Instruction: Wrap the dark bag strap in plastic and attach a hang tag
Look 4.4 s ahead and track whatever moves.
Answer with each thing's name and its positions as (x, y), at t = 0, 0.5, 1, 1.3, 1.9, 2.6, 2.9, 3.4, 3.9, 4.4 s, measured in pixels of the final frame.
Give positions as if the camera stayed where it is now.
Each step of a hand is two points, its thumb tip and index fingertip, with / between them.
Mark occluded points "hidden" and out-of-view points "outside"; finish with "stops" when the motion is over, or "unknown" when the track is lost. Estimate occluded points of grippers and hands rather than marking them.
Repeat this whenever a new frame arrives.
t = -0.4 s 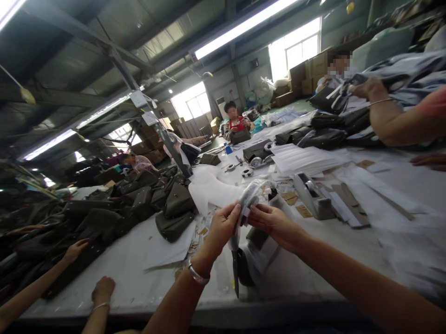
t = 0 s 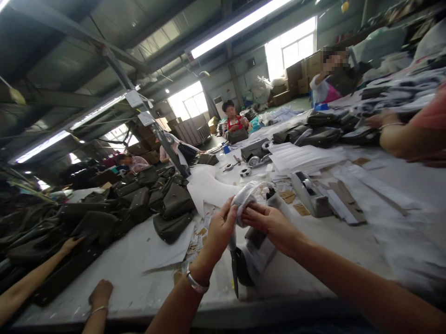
dark handbag in white protective wrap: (256, 245) (258, 238) (259, 230) (259, 230) (257, 232) (252, 234) (253, 235) (253, 239) (248, 241) (245, 241)
narrow paper strip: hidden hidden (338, 204) (338, 204) (346, 196) (324, 241) (306, 234) (257, 216) (241, 205) (236, 203)
right hand: (244, 210)/(239, 207) (265, 217)/(260, 215) (343, 202)/(344, 203) (335, 204)/(342, 207) (351, 201)/(349, 200) (338, 246)/(341, 246) (311, 235)/(308, 234) (256, 215)/(252, 213) (244, 209)/(241, 214) (244, 207)/(239, 207)

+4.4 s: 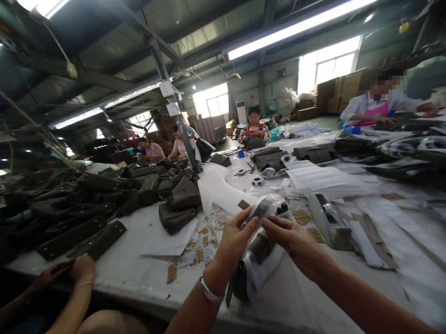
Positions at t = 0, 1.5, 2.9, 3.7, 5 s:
dark handbag in white protective wrap: (259, 256) (267, 255) (272, 247) (270, 248) (267, 258)
narrow paper strip: (255, 212) (258, 219) (261, 226) (260, 225) (263, 229)
piece of clear tape: hidden hidden hidden (317, 237) (273, 229)
left hand: (261, 219)/(260, 206) (252, 225)/(256, 216) (265, 232)/(254, 219) (263, 231)/(254, 218) (268, 238)/(260, 224)
right hand: (265, 220)/(257, 217) (258, 225)/(256, 229) unknown

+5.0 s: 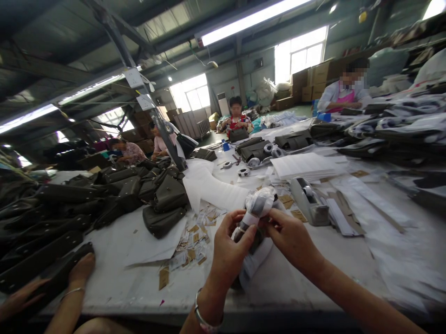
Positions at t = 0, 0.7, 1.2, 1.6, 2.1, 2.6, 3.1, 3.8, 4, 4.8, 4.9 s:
dark handbag in white protective wrap: (256, 247) (269, 225) (252, 233) stops
narrow paper strip: (251, 220) (264, 220) hidden hidden hidden hidden hidden hidden hidden hidden hidden
brown and white hang tag with string: hidden hidden hidden hidden hidden (199, 252) (193, 237) (207, 221) (217, 236) (247, 236) (251, 234)
left hand: (255, 228)/(248, 215) (245, 236)/(239, 221) (197, 242)/(195, 244) (198, 237)/(195, 236) (194, 233)/(192, 231) (204, 253)/(201, 248) (187, 224)/(187, 221) (204, 204)/(209, 191) (213, 209)/(220, 196) (234, 211)/(239, 198) (235, 212)/(241, 200)
right hand: (265, 222)/(261, 222) (260, 214)/(261, 207) unknown

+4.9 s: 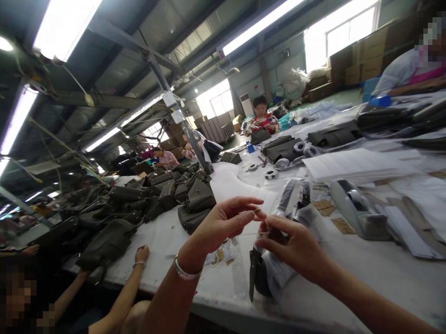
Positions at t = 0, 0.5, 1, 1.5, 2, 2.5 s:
brown and white hang tag with string: (275, 238) (298, 284) (323, 290) (305, 283) (271, 270) (254, 245)
left hand: (256, 214)/(263, 203) (275, 224)/(282, 211) (261, 239)/(264, 234) (257, 240)/(259, 244) (240, 243)/(242, 233) (249, 256)/(251, 238)
right hand: (258, 240)/(253, 216) (280, 250)/(271, 253) (281, 247)/(279, 254) (273, 244)/(271, 239) (280, 270)/(267, 259) (260, 250)/(251, 245)

